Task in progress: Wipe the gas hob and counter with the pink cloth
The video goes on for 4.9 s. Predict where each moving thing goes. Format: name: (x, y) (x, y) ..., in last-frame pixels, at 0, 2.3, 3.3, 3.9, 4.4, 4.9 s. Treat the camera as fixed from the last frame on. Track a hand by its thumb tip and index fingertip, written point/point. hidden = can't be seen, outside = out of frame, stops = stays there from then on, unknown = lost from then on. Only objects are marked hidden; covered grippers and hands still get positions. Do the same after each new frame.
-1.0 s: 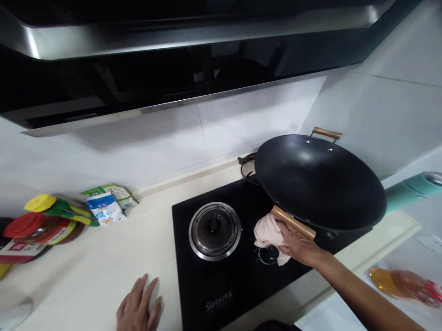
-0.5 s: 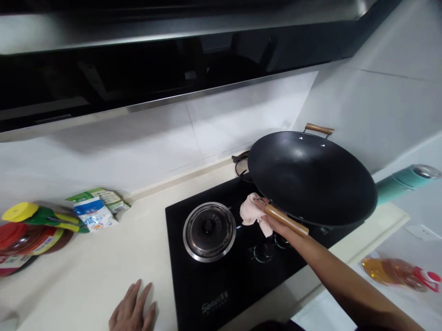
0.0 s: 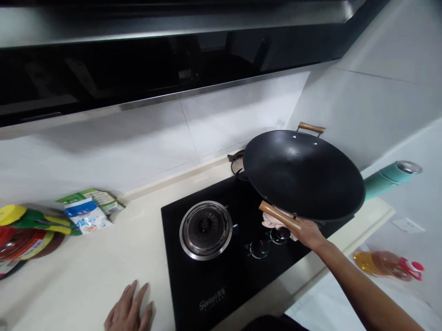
pink cloth: (274, 222) (253, 219) (241, 199) (237, 237) (235, 242) (242, 221)
right hand: (291, 226)/(290, 217) (254, 225)/(254, 205) (240, 198)/(247, 186) (236, 241)/(236, 222) (234, 234)/(230, 223) (245, 215)/(244, 203)

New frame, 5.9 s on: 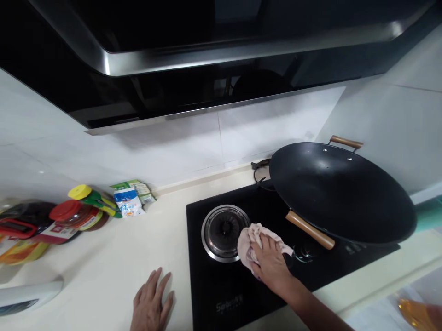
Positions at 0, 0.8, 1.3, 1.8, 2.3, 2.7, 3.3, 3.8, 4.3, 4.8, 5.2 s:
pink cloth: (257, 246) (240, 202) (201, 217) (193, 264) (211, 210) (246, 206) (252, 250) (212, 280) (194, 257) (249, 278) (257, 252)
right hand: (255, 256)/(250, 235) (229, 202)/(233, 193) (197, 232)/(192, 219) (191, 284)/(180, 269) (208, 214)/(201, 205) (243, 209)/(239, 201) (250, 260)/(245, 246) (202, 281)/(201, 265) (186, 259)/(187, 248) (246, 281)/(239, 266) (256, 250)/(249, 236)

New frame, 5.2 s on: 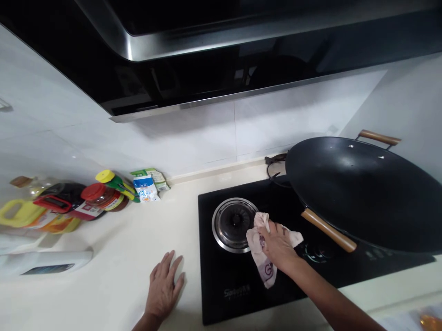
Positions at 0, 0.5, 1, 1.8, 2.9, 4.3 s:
pink cloth: (266, 246) (243, 272) (216, 275) (220, 277) (221, 269) (201, 253)
left hand: (180, 273)/(181, 257) (180, 273)/(181, 258) (180, 274)/(180, 258) (180, 275)/(181, 261) (220, 280)/(216, 261) (199, 250)/(202, 236)
right hand: (265, 243)/(258, 229) (236, 278)/(232, 262) (231, 253)/(228, 242) (271, 207)/(276, 201) stops

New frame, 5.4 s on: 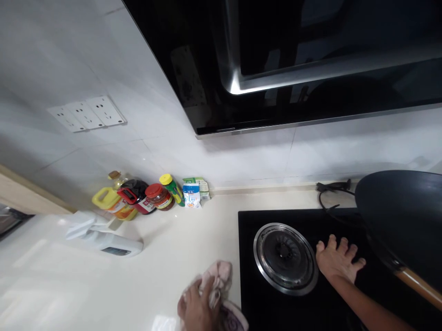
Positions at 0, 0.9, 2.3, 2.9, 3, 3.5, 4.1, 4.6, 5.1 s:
pink cloth: (217, 294) hidden (235, 224) (224, 219) (218, 222) (176, 263) (225, 247) (224, 322) (226, 289)

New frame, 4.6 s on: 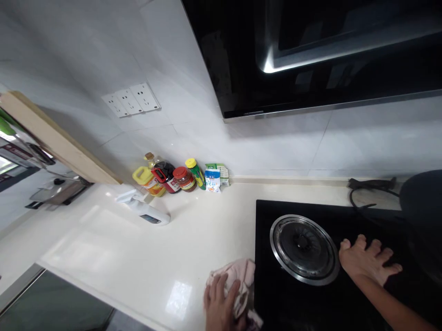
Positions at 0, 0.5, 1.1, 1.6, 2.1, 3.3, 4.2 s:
pink cloth: (236, 289) (240, 263) (244, 236) (240, 277) (235, 250) (263, 206) (274, 286)

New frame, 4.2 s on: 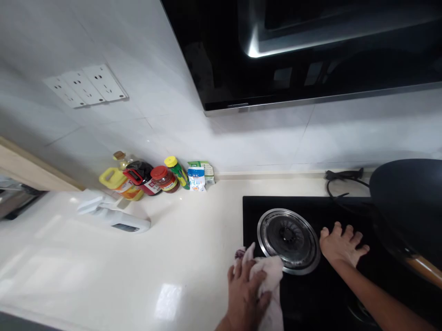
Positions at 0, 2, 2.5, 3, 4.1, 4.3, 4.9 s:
pink cloth: (262, 283) (219, 239) (194, 264) (160, 322) (259, 304) (271, 304) (311, 300)
left hand: (267, 291)/(266, 273) (225, 239)/(219, 228) (193, 266)/(192, 254) (160, 321)/(156, 309) (256, 310)/(248, 289) (256, 303)/(246, 278) (202, 292)/(194, 282)

